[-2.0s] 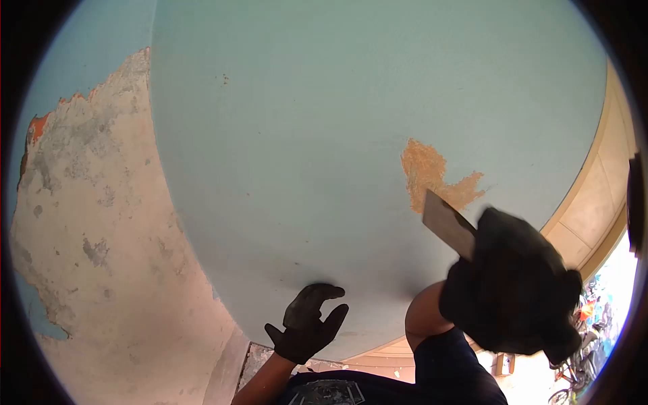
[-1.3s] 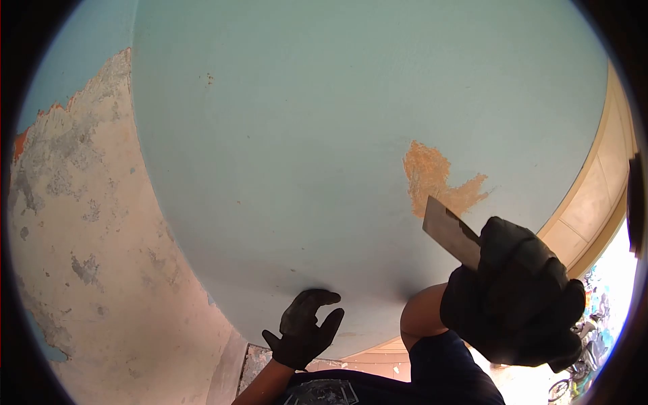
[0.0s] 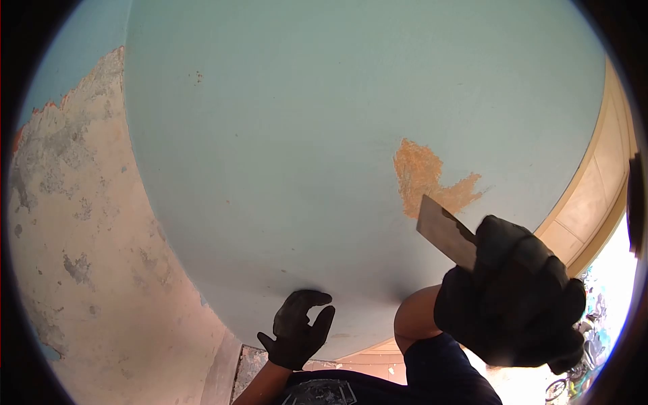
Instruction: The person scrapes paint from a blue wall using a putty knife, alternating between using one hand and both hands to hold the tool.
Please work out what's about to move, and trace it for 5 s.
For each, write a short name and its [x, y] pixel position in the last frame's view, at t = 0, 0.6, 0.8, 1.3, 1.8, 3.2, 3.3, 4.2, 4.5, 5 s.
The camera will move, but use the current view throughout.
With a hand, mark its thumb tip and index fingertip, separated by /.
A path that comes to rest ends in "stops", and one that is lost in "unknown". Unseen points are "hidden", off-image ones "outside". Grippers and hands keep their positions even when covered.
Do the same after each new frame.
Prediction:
putty knife with black handle: [460, 241] [444, 230] [432, 215] [440, 221] [450, 243] [433, 347] [428, 348] [382, 366] [380, 376] [369, 375]
left hand: [328, 309]/[327, 300] [327, 309]/[326, 300] [327, 309]/[325, 301] [327, 308]/[326, 300] [325, 307]/[325, 300] [372, 341]/[374, 339] [374, 343]/[375, 342] [354, 365]/[349, 359] [341, 378]/[344, 369] [359, 378]/[354, 367]
right hand: [459, 268]/[471, 280] [495, 254]/[502, 232] [489, 259]/[494, 227] [465, 225]/[484, 241] [559, 290]/[518, 302] [388, 342]/[418, 316] [401, 333]/[427, 323] [380, 344]/[375, 350] [365, 363]/[360, 368] [356, 369]/[359, 379]

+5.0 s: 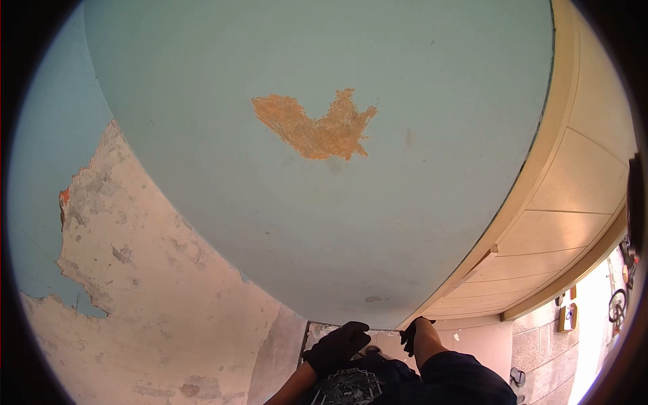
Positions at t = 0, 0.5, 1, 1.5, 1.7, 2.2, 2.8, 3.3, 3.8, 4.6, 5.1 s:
putty knife with black handle: [411, 342] [369, 313] [481, 142] [374, 135] [404, 145] [364, 139] [355, 147] [286, 313] [193, 215] [287, 124] [304, 129]
left hand: [366, 342]/[364, 330] [357, 333]/[344, 315] [357, 317]/[350, 302] [337, 316]/[334, 306] [337, 313]/[334, 304] [334, 312]/[332, 304] [335, 311]/[334, 302] [307, 301]/[302, 268] [51, 262]/[116, 258] [94, 183]/[181, 160] [97, 194]/[186, 170]
right hand: [398, 336]/[400, 347] [364, 318]/[361, 320] unknown

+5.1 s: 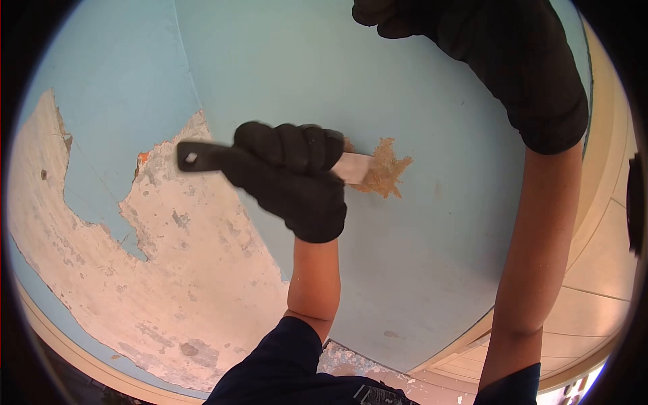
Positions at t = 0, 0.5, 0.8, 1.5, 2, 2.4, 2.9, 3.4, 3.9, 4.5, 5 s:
putty knife with black handle: [346, 167] [345, 167] [336, 167] [331, 156] [356, 168] [343, 157] [347, 154] [331, 151] [334, 149] [334, 157] [339, 153]
left hand: [184, 173]/[253, 176] [185, 173]/[257, 176] [186, 164]/[256, 174] [191, 146]/[261, 162] [194, 150]/[267, 165] [185, 153]/[265, 163] [195, 146]/[264, 157] [188, 153]/[261, 163] [207, 137]/[273, 154] [195, 149]/[261, 161] [190, 153]/[261, 164]

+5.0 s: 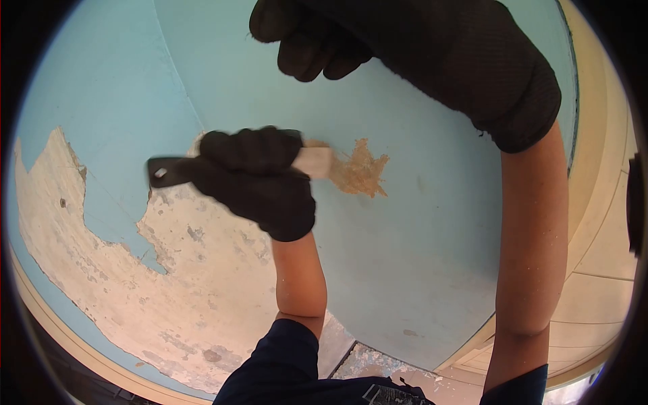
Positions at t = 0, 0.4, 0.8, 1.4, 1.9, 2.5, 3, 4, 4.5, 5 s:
putty knife with black handle: [309, 162] [351, 184] [325, 166] [321, 169] [304, 171] [338, 176] [320, 170] [318, 165] [331, 173] [321, 164]
left hand: [177, 179]/[239, 181] [196, 175]/[266, 182] [186, 173]/[249, 180] [172, 182]/[238, 181] [179, 183]/[244, 179] [187, 175]/[252, 182] [184, 173]/[248, 178] [184, 171]/[244, 178] [182, 179]/[246, 185] [183, 176]/[248, 181]

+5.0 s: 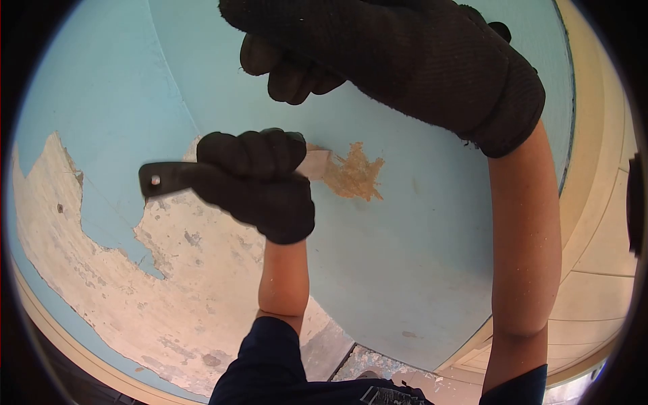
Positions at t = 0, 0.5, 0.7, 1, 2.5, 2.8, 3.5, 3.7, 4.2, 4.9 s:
putty knife with black handle: [311, 164] [315, 167] [298, 172] [279, 64] [327, 179] [278, 182] [286, 185] [259, 182] [270, 187] [279, 187]
left hand: [175, 179]/[239, 183] [175, 169]/[235, 174] [179, 172]/[234, 180] [343, 150]/[307, 102] [243, 149]/[235, 147] [243, 150]/[234, 151] [244, 150]/[237, 150] [241, 155]/[236, 146] stops
right hand: outside/[331, 83] outside/[289, 74] outside/[293, 56] [207, 76]/[248, 76] [327, 174]/[338, 178] [231, 190]/[245, 209] [262, 188]/[269, 214] [232, 213]/[245, 230] [226, 216]/[253, 231] [223, 235]/[268, 249]

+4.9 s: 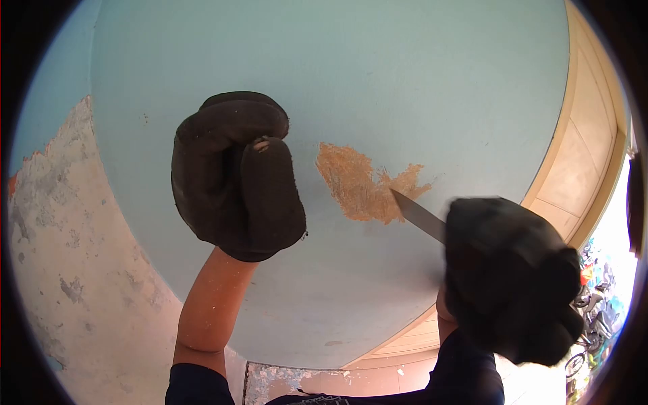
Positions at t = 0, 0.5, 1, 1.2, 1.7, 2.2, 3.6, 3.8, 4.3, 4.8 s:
putty knife with black handle: [429, 223] [434, 226] [437, 215] [437, 223] [422, 219] [404, 218] [409, 216] [413, 217] [411, 215] [403, 215]
left hand: [240, 144]/[259, 117] [243, 141]/[259, 115] [244, 145]/[262, 117] [244, 146]/[262, 116] [244, 148]/[261, 118] [245, 145]/[262, 116] [245, 145]/[262, 114] [245, 147]/[261, 115] [245, 146]/[262, 114] [272, 140]/[265, 125]
right hand: [540, 291]/[501, 295] [545, 292]/[498, 292] [561, 284]/[507, 282] [560, 281]/[502, 279] [557, 293]/[498, 297] [499, 218]/[514, 253] [537, 264]/[496, 288] [530, 272]/[489, 289] [526, 282]/[486, 288] [539, 311]/[481, 309]

